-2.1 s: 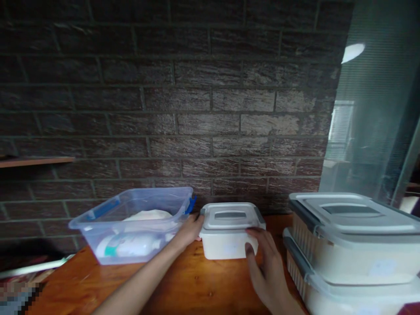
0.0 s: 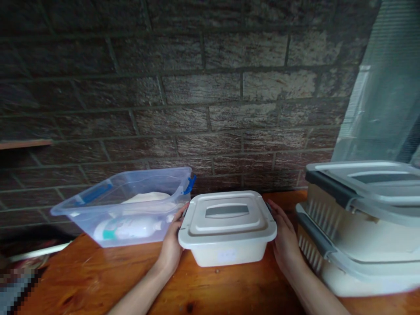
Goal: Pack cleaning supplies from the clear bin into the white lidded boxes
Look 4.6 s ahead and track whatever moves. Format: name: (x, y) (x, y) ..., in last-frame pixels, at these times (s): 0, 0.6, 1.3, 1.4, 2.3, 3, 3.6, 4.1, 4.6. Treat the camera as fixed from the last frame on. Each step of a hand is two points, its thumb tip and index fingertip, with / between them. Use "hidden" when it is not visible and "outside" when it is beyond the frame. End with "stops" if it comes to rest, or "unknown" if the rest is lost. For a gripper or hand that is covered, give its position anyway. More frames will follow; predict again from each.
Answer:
small white plastic box: (228, 247) (231, 247) (228, 255) (228, 257) (228, 259) (230, 246) (230, 240) (229, 240) (230, 249)
white lid with grey handle: (227, 214) (228, 216) (226, 220) (225, 220) (224, 222) (228, 211) (228, 205) (228, 206) (228, 212)
left hand: (187, 220)/(190, 205) (182, 219)/(190, 205) (172, 221)/(187, 208) (172, 222)/(186, 208) (191, 264)/(185, 216) (198, 235)/(194, 208) (198, 222)/(196, 203) (199, 221)/(196, 203) (198, 239)/(194, 211)
right hand: (272, 212)/(270, 201) (272, 214)/(265, 204) (273, 220)/(264, 209) (274, 220)/(264, 208) (270, 225)/(259, 209) (261, 228)/(266, 203) (260, 218)/(264, 200) (260, 217)/(264, 199) (264, 233)/(268, 208)

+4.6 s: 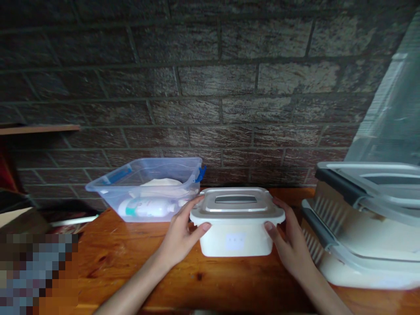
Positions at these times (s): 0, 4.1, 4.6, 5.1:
left hand: (208, 221)/(205, 197) (169, 174)/(168, 175) (169, 192)/(169, 190) unknown
right hand: (268, 222)/(274, 201) (166, 166)/(170, 168) unknown

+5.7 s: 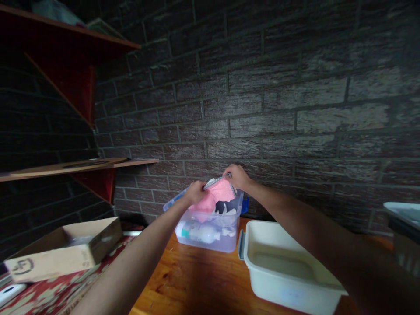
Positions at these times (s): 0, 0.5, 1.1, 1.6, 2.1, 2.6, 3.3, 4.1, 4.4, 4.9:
pink cloth with grey trim: (214, 195) (213, 201) (229, 182) (285, 225) (287, 211) (286, 211) (274, 201) (282, 204) stops
left hand: (211, 193)/(210, 189) (206, 196)/(205, 192) (210, 174)/(212, 177) (292, 188)/(275, 188) (266, 185)/(265, 189) (253, 179)/(255, 184) (239, 173)/(242, 177) (244, 173)/(244, 180) (243, 174)/(243, 178) (244, 173)/(245, 177)
right hand: (221, 176)/(222, 172) (221, 185)/(221, 181) (271, 162)/(262, 162) (290, 187)/(288, 175) (332, 189)/(318, 195) (338, 202)/(327, 208) (313, 172)/(308, 181) (323, 168)/(322, 185) (323, 168)/(320, 185) (326, 167)/(325, 187)

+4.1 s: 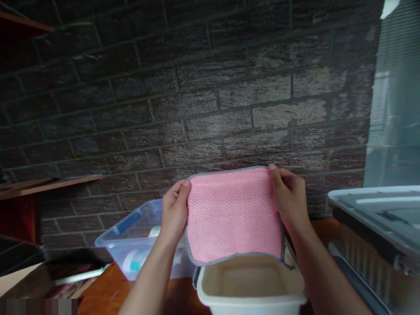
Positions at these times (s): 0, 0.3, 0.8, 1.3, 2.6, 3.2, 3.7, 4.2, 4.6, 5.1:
pink cloth with grey trim: (234, 215) (235, 213) (236, 211) (233, 211) (231, 212) (201, 237) (242, 232) (236, 233) (233, 218) (230, 215)
left hand: (192, 184)/(195, 191) (191, 184)/(193, 190) (191, 183)/(194, 187) (190, 183)/(192, 185) (184, 182)/(188, 184) (199, 201)/(194, 191) (223, 210)/(224, 208) (221, 213)/(219, 215) (193, 184)/(201, 186) (185, 180)/(192, 182)
right hand: (272, 167)/(274, 186) (273, 167)/(273, 186) (275, 166)/(277, 187) (273, 166)/(280, 188) (261, 172)/(261, 179) (229, 216)/(229, 185) (244, 190)/(251, 204) (246, 184)/(249, 197) (262, 173)/(259, 184) (265, 170)/(260, 176)

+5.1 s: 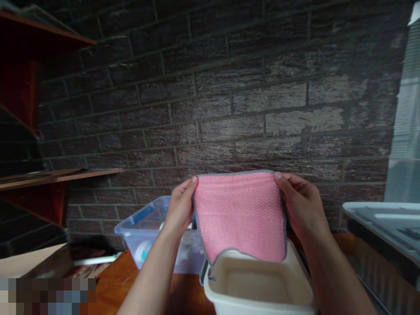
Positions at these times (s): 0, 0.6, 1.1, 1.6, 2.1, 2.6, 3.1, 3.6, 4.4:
pink cloth with grey trim: (240, 216) (240, 213) (247, 219) (239, 219) (244, 207) (240, 213) (242, 232) (249, 229) (248, 239)
left hand: (199, 179)/(205, 181) (200, 181)/(201, 188) (207, 184)/(206, 195) (207, 189)/(208, 179) (219, 195)/(218, 187) (208, 194)/(209, 187) (206, 209)/(208, 202) (214, 211)/(215, 217) (208, 232)/(206, 218)
right hand: (277, 175)/(272, 180) (281, 173)/(279, 174) (281, 175)/(278, 183) (274, 179)/(273, 175) (273, 181)/(282, 166) (276, 187)/(277, 176) (281, 219)/(276, 210) (291, 216)/(284, 216) (299, 235)/(290, 231)

